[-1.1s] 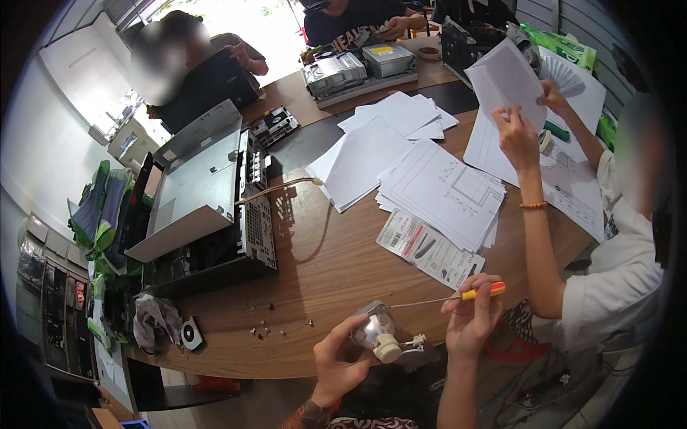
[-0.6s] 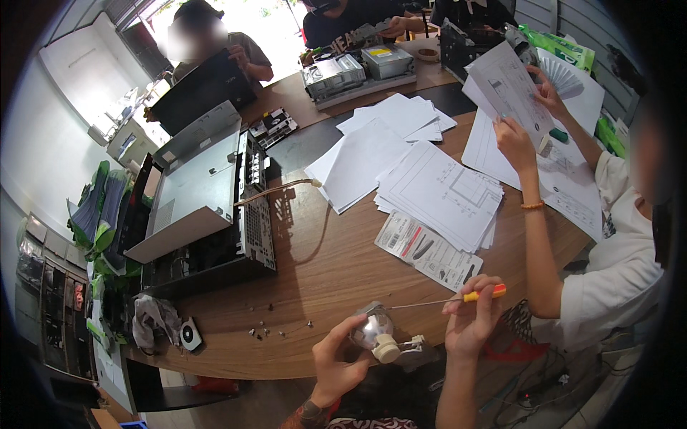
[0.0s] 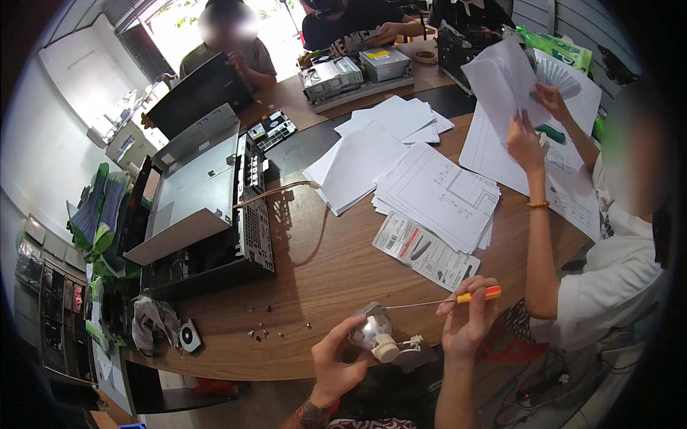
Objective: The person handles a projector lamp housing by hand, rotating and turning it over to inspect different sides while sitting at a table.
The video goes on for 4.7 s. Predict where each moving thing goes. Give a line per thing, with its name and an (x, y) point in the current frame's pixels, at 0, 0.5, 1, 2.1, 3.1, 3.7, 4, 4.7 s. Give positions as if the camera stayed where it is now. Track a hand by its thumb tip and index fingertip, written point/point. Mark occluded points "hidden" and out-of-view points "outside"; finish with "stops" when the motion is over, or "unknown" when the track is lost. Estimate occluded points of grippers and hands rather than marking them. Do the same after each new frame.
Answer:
silver projector lamp with ceramic base: (375, 331) (373, 330) (327, 292) (289, 267) (250, 269) (249, 270) (254, 270) (272, 278)
red and yellow screwdriver: (458, 299) (458, 297) (442, 213) (477, 87) (627, 226) (497, 190) (291, 238) (518, 405)
left hand: (370, 345)/(360, 316) (375, 348)/(361, 313) (332, 313)/(320, 267) (296, 286)/(278, 245) (260, 276)/(234, 240) (257, 278)/(232, 242) (265, 288)/(236, 241) (282, 288)/(242, 240)
right hand: (486, 289)/(472, 290) (486, 288)/(472, 286) (489, 182)/(466, 193) (437, 204)/(470, 302) outside outside/(457, 383) (188, 404)/(342, 381) (542, 406)/(518, 408)

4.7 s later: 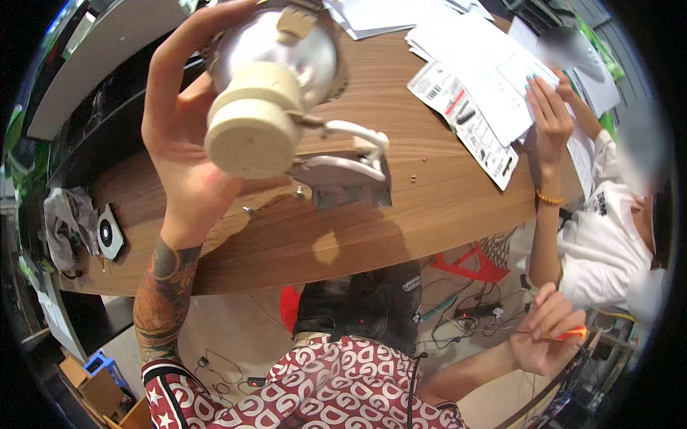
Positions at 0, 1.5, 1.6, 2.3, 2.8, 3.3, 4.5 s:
silver projector lamp with ceramic base: (272, 80) (352, 162) (349, 157) (349, 156) (352, 155) (351, 154) (332, 147)
red and yellow screwdriver: (553, 336) (452, 256) (455, 260) (448, 250) (454, 250) (463, 260) (468, 237)
small metal screw: (413, 178) (413, 178) (413, 178) (413, 178) (421, 175) (427, 187) (388, 162)
left hand: (297, 98)/(223, 7) (303, 170)/(354, 125) (308, 171)/(353, 121) (317, 175)/(353, 120) (315, 174)/(354, 119) (318, 174)/(351, 118) (315, 172)/(337, 114)
right hand: (578, 342)/(552, 339) (439, 273)/(464, 264) (444, 277)/(467, 268) (435, 269)/(458, 257) (439, 271)/(463, 259) (451, 279)/(472, 269) (474, 259)/(480, 242)

